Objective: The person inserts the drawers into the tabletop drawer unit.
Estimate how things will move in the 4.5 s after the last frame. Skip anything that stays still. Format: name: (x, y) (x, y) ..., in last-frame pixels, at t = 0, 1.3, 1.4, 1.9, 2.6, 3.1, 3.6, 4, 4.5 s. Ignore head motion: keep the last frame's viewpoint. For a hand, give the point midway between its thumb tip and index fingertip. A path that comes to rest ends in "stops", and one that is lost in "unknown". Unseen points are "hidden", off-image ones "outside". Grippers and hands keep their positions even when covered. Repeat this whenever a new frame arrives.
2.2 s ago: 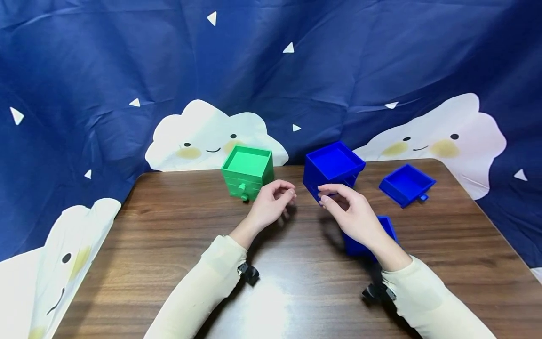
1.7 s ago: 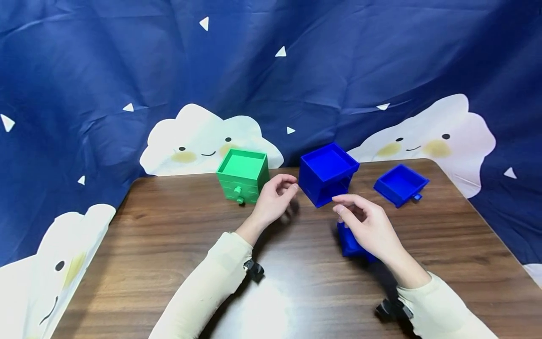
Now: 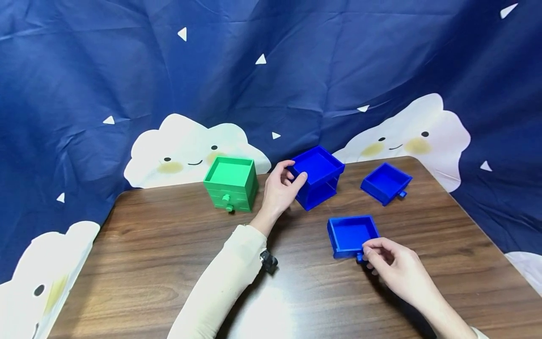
small blue drawer with knob: (353, 236) (354, 235) (354, 235) (357, 235) (355, 231) (349, 226) (345, 218) (341, 212) (335, 206)
right hand: (369, 248) (363, 260) (363, 261) (366, 256) (371, 249) (367, 242) (361, 233) (359, 226) (353, 220)

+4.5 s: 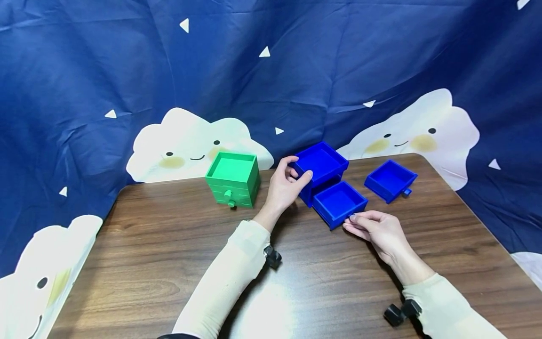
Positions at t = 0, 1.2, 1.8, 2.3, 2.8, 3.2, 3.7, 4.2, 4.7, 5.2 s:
small blue drawer with knob: (340, 204) (334, 200) (332, 199) (328, 197) (324, 195) stops
right hand: (357, 218) (349, 212) (347, 210) (343, 206) (337, 201) (335, 198) (332, 196) (341, 198) (354, 196) (361, 197)

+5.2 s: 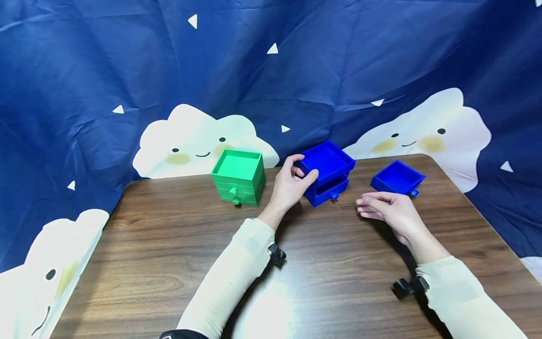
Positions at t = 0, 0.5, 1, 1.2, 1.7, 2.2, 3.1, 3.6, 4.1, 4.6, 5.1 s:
right hand: (367, 197) (379, 197) (396, 195) (403, 193) (417, 192) (427, 191) (420, 190) (414, 192) (416, 193) (415, 193) (420, 194)

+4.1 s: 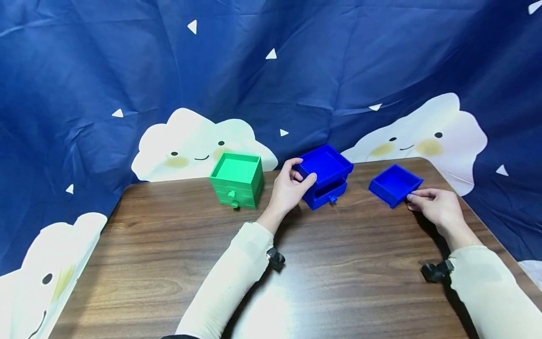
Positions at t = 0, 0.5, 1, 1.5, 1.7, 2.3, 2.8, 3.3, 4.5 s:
small blue drawer with knob: (395, 186) (397, 187) (401, 187) (398, 188) (395, 189) (387, 192) (381, 193) (377, 194) (363, 197)
right hand: (414, 196) (413, 197) (417, 198) (416, 201) (414, 203) (406, 206) (400, 207) (394, 208) (382, 211)

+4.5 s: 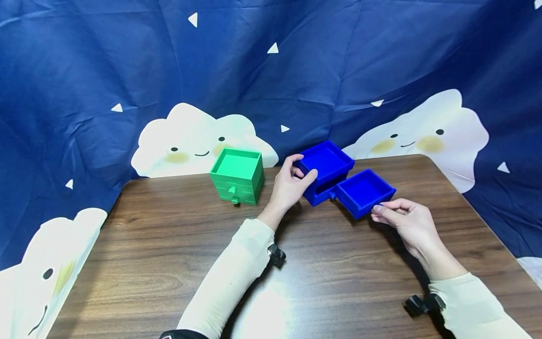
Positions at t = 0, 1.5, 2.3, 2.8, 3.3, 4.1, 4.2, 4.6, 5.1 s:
small blue drawer with knob: (364, 193) (348, 194) (346, 195) (344, 193) (343, 192) (341, 190) stops
right hand: (383, 207) (365, 209) (365, 208) (361, 206) (359, 205) (356, 200) (355, 199) (351, 196) (348, 192)

